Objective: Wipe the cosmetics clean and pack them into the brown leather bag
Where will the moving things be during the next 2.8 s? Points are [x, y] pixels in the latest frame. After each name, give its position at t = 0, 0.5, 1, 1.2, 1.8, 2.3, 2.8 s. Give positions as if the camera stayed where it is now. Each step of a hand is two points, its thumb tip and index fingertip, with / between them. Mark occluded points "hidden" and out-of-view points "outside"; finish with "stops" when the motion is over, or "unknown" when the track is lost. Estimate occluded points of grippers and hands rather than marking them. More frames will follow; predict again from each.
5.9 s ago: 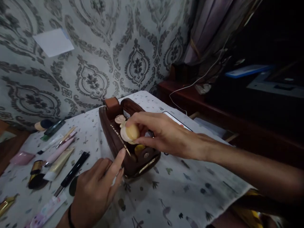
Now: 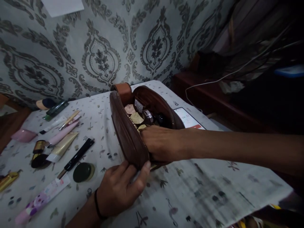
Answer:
right hand: [146, 152]/[147, 155] [144, 154]/[150, 154] [145, 154]/[150, 157] [143, 154]/[151, 158] [148, 158]/[141, 161] [148, 154]/[147, 159] [149, 155]/[149, 157]

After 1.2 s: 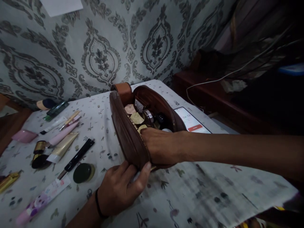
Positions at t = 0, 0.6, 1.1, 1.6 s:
right hand: [144, 155]/[151, 158] [149, 159]/[141, 161] [149, 155]/[148, 160] [149, 156]/[149, 158]

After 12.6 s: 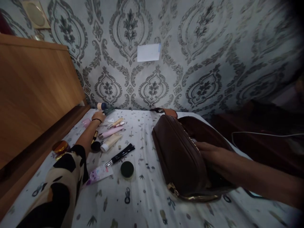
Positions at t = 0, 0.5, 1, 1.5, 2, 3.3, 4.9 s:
green glass bottle: hidden [112, 120] [146, 186] [147, 189] [144, 186] [146, 176] [153, 168]
white wipe: hidden [101, 111] [132, 176] [139, 167] [136, 182] [152, 185] [172, 215]

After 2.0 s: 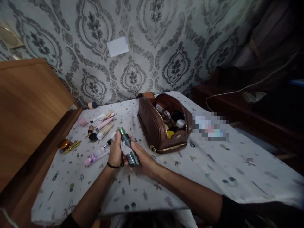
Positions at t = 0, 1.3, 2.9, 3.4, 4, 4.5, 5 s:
green glass bottle: [128, 148] [130, 140] [135, 136] [137, 155] [138, 137] [134, 143] [127, 153]
white wipe: [123, 148] [132, 145] [145, 156] [130, 140] [143, 156] [132, 163] [144, 150]
left hand: [118, 130]/[127, 131] [141, 151]/[129, 129] [144, 160]/[149, 155] [128, 143]/[133, 135] [141, 158]/[142, 143] [131, 154]/[130, 147] unknown
right hand: [130, 141]/[125, 145] [133, 141]/[131, 141] [136, 134]/[135, 142] [133, 139]/[129, 144] [139, 133]/[134, 146] [133, 140]/[132, 138] [139, 148]/[135, 136]

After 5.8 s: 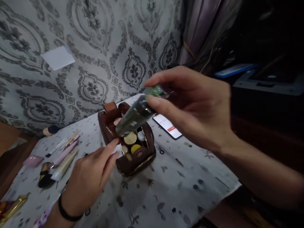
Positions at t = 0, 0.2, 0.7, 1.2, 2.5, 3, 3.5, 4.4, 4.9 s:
green glass bottle: [139, 112] [121, 119] [119, 128] [117, 134] [119, 133] [119, 134] [119, 131] [119, 127] [119, 127]
white wipe: [117, 151] [116, 153] [116, 155] [117, 155] [116, 162] [112, 184] [117, 181] [125, 176] [124, 174]
brown leather bag: [127, 141] [127, 141] [127, 140] [127, 139] [128, 140] [130, 143] [130, 144] [132, 139] [134, 136]
left hand: [117, 157]/[120, 141] [115, 158]/[118, 141] [112, 158]/[116, 141] [113, 159]/[116, 140] [108, 165]/[111, 146] [107, 182]/[110, 172] [119, 178]/[122, 172] [121, 173]/[124, 170] [123, 170]/[122, 174]
right hand: [147, 99]/[143, 89] [120, 109]/[115, 107] [116, 130]/[114, 130] [119, 129]/[116, 130] [123, 122]/[121, 124] unknown

